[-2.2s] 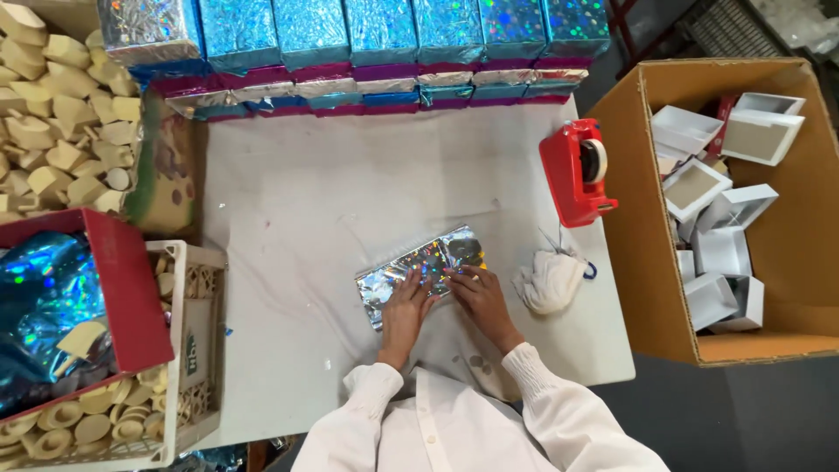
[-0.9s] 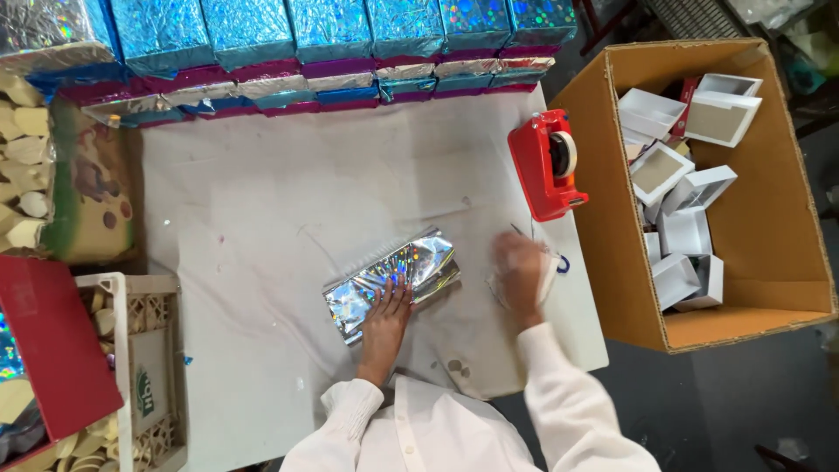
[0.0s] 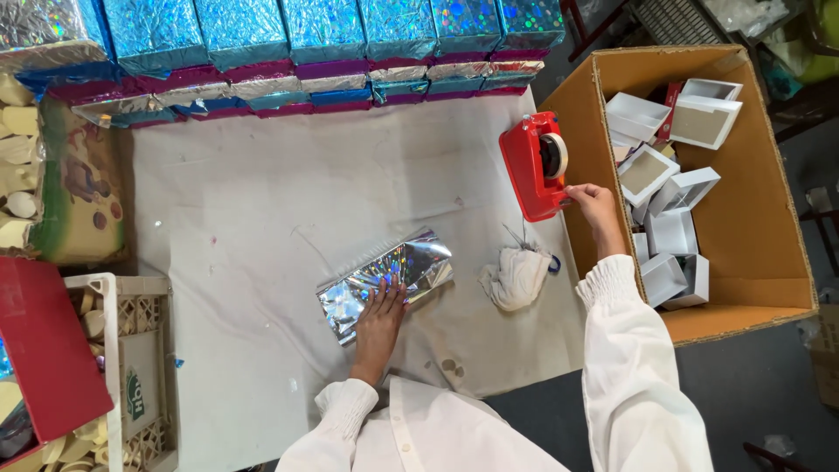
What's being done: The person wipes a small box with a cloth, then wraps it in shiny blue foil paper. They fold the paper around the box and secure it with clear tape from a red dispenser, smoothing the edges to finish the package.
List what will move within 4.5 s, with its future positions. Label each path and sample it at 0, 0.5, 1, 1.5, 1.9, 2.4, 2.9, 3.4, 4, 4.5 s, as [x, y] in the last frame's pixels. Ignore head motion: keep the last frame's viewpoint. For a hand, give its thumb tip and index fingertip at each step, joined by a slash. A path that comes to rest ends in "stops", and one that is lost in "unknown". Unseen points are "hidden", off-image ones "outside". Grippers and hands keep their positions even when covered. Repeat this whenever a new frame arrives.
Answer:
strip of clear tape: hidden [569, 169] [566, 194] [564, 209] [561, 210] [551, 227] [487, 253] [406, 285] stops
left hand: [406, 305]/[401, 283] [405, 306]/[401, 284] [406, 306]/[401, 284] [407, 305]/[402, 285] [406, 306]/[401, 285] [406, 304]/[400, 284] [408, 306]/[402, 283] [405, 307]/[401, 283] [402, 309]/[398, 289] [389, 317]/[392, 295]
right hand: [570, 187]/[566, 190] [578, 177]/[577, 178] [570, 201]/[582, 186] [567, 211]/[578, 208] [563, 206]/[574, 209] [557, 227]/[564, 226] [507, 262]/[513, 262] [405, 281]/[415, 280] [401, 282]/[409, 275] [405, 273]/[412, 268]

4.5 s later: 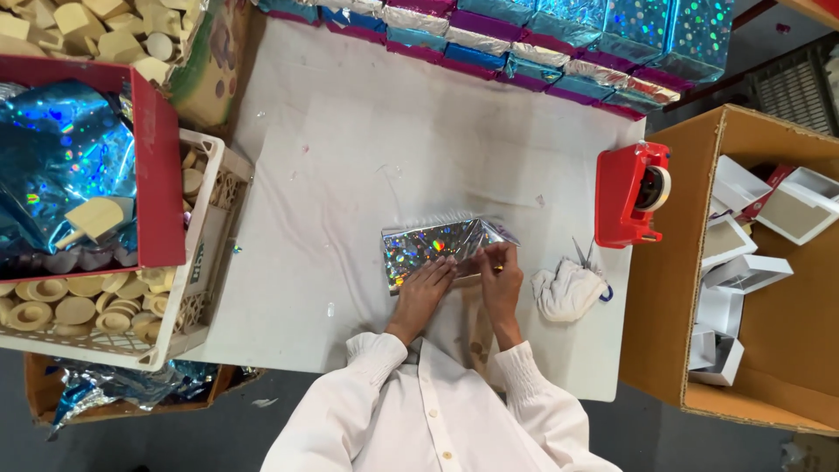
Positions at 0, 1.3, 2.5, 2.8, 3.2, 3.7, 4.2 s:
left hand: [443, 286]/[454, 267] [444, 285]/[452, 267] [446, 285]/[451, 271] [456, 289]/[459, 275] [466, 302]/[472, 290] [405, 308]/[412, 296] [419, 313]/[428, 302]
right hand: [477, 251]/[485, 250] [460, 258]/[475, 268] [482, 295]/[473, 257] [487, 323]/[482, 294] [678, 287]/[687, 276] [673, 227]/[672, 231] [674, 228]/[667, 229]

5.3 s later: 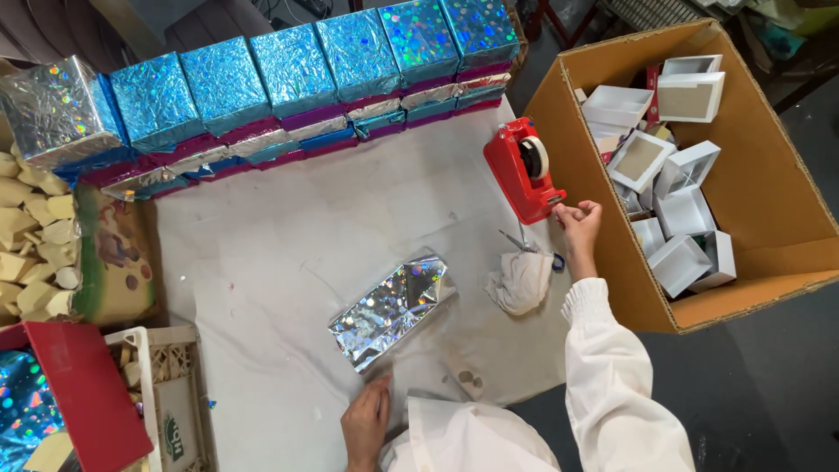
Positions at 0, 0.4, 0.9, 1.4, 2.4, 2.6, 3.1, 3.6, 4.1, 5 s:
strip of clear tape: [554, 205] [554, 210] [538, 243] [403, 342] [403, 353] [402, 355] [399, 352] [385, 357] [369, 349] [373, 348]
left hand: [384, 390]/[386, 378] [387, 391]/[389, 379] [382, 387]/[382, 376] [391, 346]/[392, 338] [390, 360]/[395, 354] [393, 360]/[397, 353] [385, 358]/[395, 351] [366, 360]/[368, 350] [356, 354]/[334, 348] [359, 352]/[341, 348]
right hand: [561, 205]/[579, 203] [558, 208]/[577, 207] [551, 240]/[562, 237] [438, 339]/[426, 326] [414, 363]/[413, 354] [411, 360]/[410, 356] [409, 357]/[409, 352] [399, 355]/[403, 352] [376, 346]/[386, 339] [387, 342]/[401, 335]

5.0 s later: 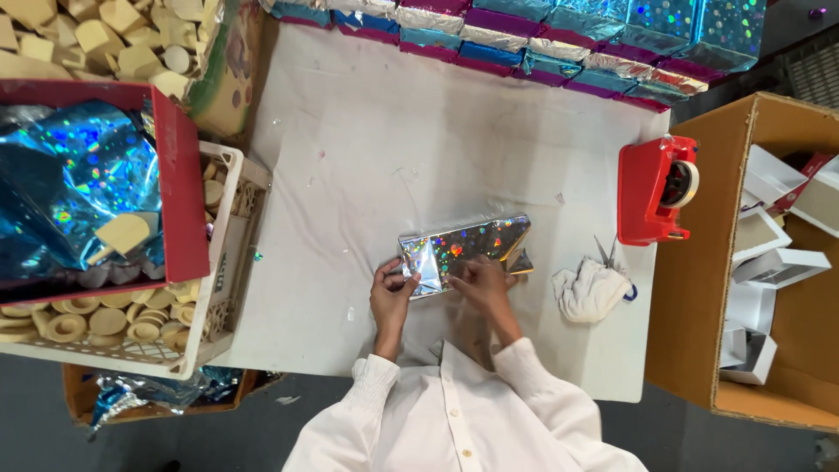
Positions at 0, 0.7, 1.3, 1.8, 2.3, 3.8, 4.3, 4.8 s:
strip of clear tape: hidden hidden hidden hidden [679, 222] [499, 289] [488, 295] [482, 287]
left hand: [418, 275]/[399, 262] [457, 293]/[456, 265] [423, 307]/[426, 291] [404, 317]/[405, 308] [411, 314]/[414, 305] [491, 292]/[488, 286] [479, 292]/[481, 288] [475, 282]/[474, 283]
right hand: [449, 279]/[465, 280] [514, 279]/[529, 256] [683, 246]/[701, 240] [688, 220]/[682, 224] [687, 230]/[684, 223] [506, 296]/[520, 285] [494, 304]/[508, 290] [490, 297]/[506, 267]

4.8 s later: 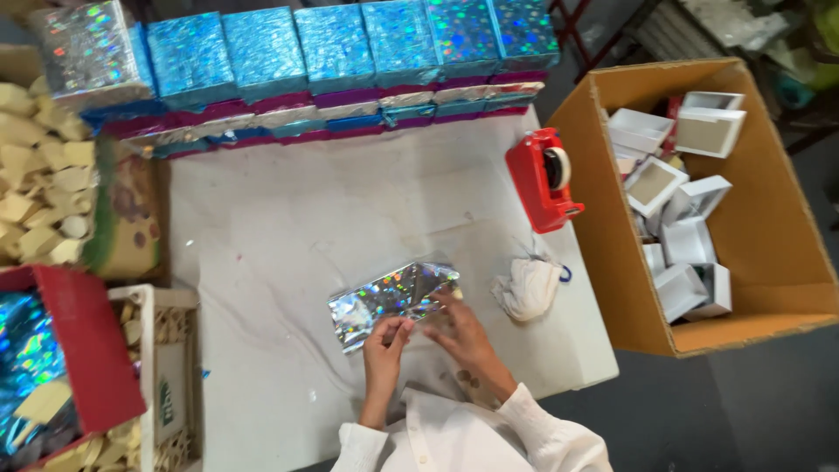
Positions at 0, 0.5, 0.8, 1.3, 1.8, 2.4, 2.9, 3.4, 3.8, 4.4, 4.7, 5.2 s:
box wrapped in silver holographic foil: [393, 303] [393, 303] [393, 303] [394, 304] [398, 302] [399, 301] [400, 302] [400, 302] [400, 302] [408, 300] [408, 328] [416, 284]
strip of clear tape: [416, 325] [427, 319] [424, 320] [453, 317] [435, 301] [435, 297] [437, 296] hidden hidden hidden hidden hidden
left hand: [407, 323]/[410, 324] [408, 322]/[419, 320] [412, 322]/[422, 318] [415, 296]/[408, 264] [435, 291]/[417, 252] [434, 286]/[418, 252] [434, 284]/[420, 254] [433, 283]/[419, 255] [435, 284]/[422, 258] [356, 267]/[354, 264] [388, 327]/[373, 339] [392, 312]/[388, 300]
right hand: [424, 331]/[431, 298] [437, 322]/[437, 321] [433, 327]/[433, 325] [455, 318]/[457, 315] [436, 308]/[437, 308] [432, 300]/[434, 306] [430, 301]/[446, 318] [420, 334]/[433, 292] [444, 347]/[449, 308] [463, 338]/[444, 344] [441, 337]/[435, 326] [449, 307]/[446, 292]

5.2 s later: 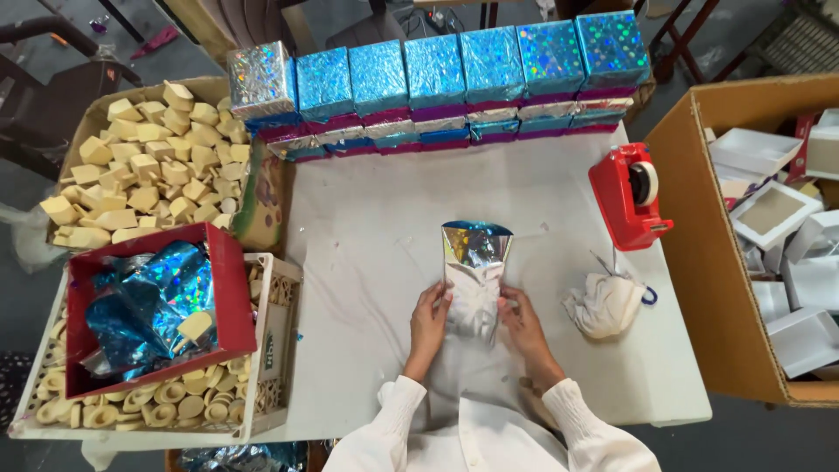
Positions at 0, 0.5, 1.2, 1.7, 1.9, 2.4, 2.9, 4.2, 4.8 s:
box wrapped in silver holographic foil: [473, 279] [474, 267] [466, 275] [454, 269] [457, 274] [463, 276] [473, 285] stops
left hand: [447, 294]/[445, 285] [448, 291]/[433, 269] [447, 288]/[429, 267] [446, 288]/[445, 298] [442, 285]/[450, 295] [447, 287]/[460, 294] [455, 290]/[469, 308] [454, 292]/[468, 302] [457, 298]/[468, 311]
right hand: [501, 301]/[500, 290] [513, 282]/[505, 272] [507, 279]/[500, 265] [504, 268]/[490, 277] [526, 286]/[501, 279] [491, 316]/[498, 299] [497, 305]/[509, 281] [492, 314]/[508, 298] [492, 325]/[507, 295]

